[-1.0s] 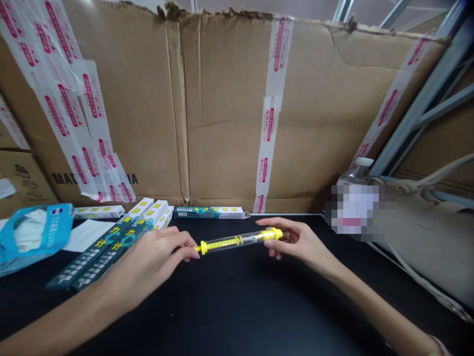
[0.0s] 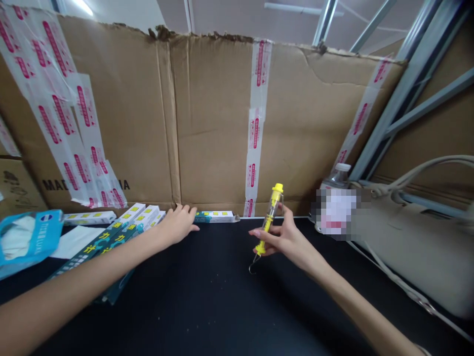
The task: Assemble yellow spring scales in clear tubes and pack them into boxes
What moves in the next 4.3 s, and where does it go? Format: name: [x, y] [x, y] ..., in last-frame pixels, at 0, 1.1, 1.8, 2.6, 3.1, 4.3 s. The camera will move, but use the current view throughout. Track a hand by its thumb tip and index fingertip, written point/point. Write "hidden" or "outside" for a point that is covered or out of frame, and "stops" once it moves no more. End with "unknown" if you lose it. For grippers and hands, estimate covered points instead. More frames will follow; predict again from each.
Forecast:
yellow spring scale in clear tube: [269, 220] [319, 201] [328, 232] [276, 221] [270, 224] [256, 235]
long teal and white box: [207, 217] [201, 267] [195, 263] [199, 265] [197, 264] [195, 265]
left hand: [199, 224]/[199, 213] [186, 291]/[185, 267] [183, 285]/[182, 264] [184, 292]/[185, 267] [182, 291]/[183, 267] [181, 289]/[181, 268]
right hand: [250, 231]/[269, 206] [282, 205]/[300, 185] [272, 228]/[291, 212] [258, 225]/[266, 221] [264, 220]/[246, 222] [261, 221]/[251, 231]

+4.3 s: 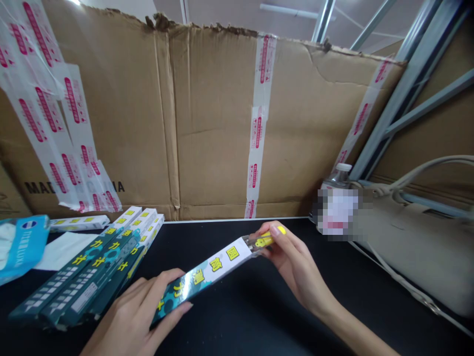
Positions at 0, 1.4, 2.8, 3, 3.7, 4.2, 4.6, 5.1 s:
yellow spring scale in clear tube: [265, 239] [253, 246] [250, 247] [250, 247] [251, 248] hidden hidden hidden
long teal and white box: [201, 276] [200, 280] [199, 276] [200, 275] [199, 278] [201, 281] [200, 282] [193, 290]
left hand: [185, 303]/[183, 277] [183, 306]/[182, 277] [184, 302]/[183, 275] [182, 301]/[182, 273] [184, 301]/[184, 275] [185, 303]/[184, 278] [181, 302]/[183, 276] [169, 282]/[183, 274]
right hand: [271, 225]/[259, 235] [255, 238]/[237, 234] [251, 239]/[237, 240] [250, 242]/[237, 239] [253, 242]/[242, 235] [250, 246]/[249, 264] [235, 268]/[238, 240] [239, 262]/[246, 230]

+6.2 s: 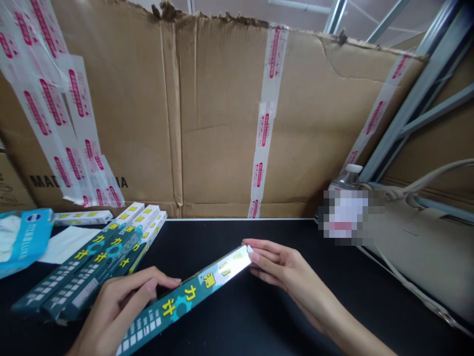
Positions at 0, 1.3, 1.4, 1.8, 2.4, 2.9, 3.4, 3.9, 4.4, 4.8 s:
long teal and white box: [193, 294] [203, 295] [201, 295] [196, 291] [196, 290] [194, 287] [194, 270] [182, 250] [170, 250] [165, 245]
right hand: [250, 251]/[243, 243] [251, 249]/[251, 241] [253, 245]/[250, 239] [250, 249]/[243, 240] [256, 241]/[247, 237] [249, 252]/[237, 241] [294, 231]/[319, 215] [318, 240]/[327, 235] unknown

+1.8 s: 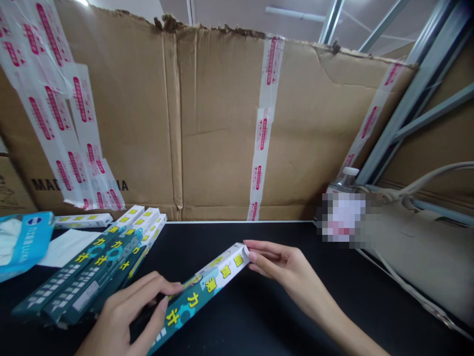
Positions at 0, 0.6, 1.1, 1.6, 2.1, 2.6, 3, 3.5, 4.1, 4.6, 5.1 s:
long teal and white box: [196, 295] [196, 294] [193, 290] [194, 273] [181, 253] [169, 253] [164, 248] [148, 263] [158, 286] [205, 269] [211, 249]
stack of teal and white boxes: [96, 266] [96, 266] [96, 266] [96, 266] [96, 266] [96, 266] [96, 266] [116, 248] [144, 265] [205, 239] [208, 225]
long teal and white box: hidden hidden hidden hidden hidden hidden hidden hidden hidden [207, 242] [208, 229]
left hand: [169, 299]/[182, 294] [166, 294]/[178, 294] [174, 302]/[185, 287] [179, 296]/[191, 273] [153, 290]/[177, 266] [164, 294]/[174, 263] [146, 294]/[170, 265] [138, 238]/[120, 213] [140, 289]/[162, 231] [177, 271]/[216, 225] [191, 246]/[210, 212]
right hand: [248, 251]/[242, 243] [254, 244]/[246, 240] [248, 255]/[236, 244] [292, 234]/[317, 218] [316, 243]/[325, 238] unknown

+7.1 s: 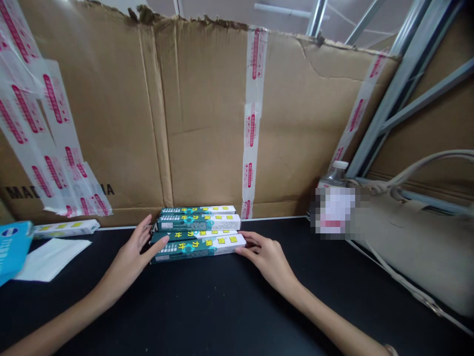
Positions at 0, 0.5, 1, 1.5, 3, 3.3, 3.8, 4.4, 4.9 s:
yellow spring scale in clear tube: hidden hidden hidden hidden [249, 223] [206, 284] [187, 335] stops
long teal and white box: [200, 247] [198, 259] [182, 272] [178, 268] hidden [121, 215] [125, 225] [186, 269] [192, 253]
left hand: [163, 233]/[152, 215] [177, 272]/[180, 240] [155, 293]/[156, 266] [154, 289]/[155, 263] unknown
right hand: [237, 248]/[234, 234] [233, 260]/[239, 246] [239, 255]/[233, 248] [235, 258]/[240, 275] [288, 213]/[285, 220] [252, 240]/[254, 252] [231, 272]/[229, 272] [248, 244]/[240, 234] [235, 230]/[236, 218]

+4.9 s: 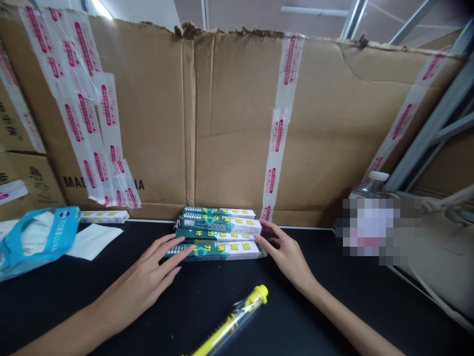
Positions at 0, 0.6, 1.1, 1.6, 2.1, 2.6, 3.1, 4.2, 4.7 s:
long teal and white box: [218, 225] [216, 245] [205, 275] [205, 272] [200, 265] [200, 263] [197, 261] [202, 272] [202, 270]
left hand: [176, 265]/[195, 248] [179, 275]/[177, 237] [161, 273]/[180, 253] [172, 278]/[181, 254] [173, 277]/[179, 250] [174, 277]/[178, 249] [173, 274]/[177, 248] [169, 279]/[181, 253] [170, 276]/[181, 251]
right hand: [257, 233]/[257, 222] [262, 250]/[270, 236] [252, 268]/[262, 270] [267, 255]/[258, 259] [257, 266]/[258, 266] [265, 257]/[266, 285] [263, 261]/[254, 269] [264, 260]/[268, 270] [258, 263]/[257, 266]

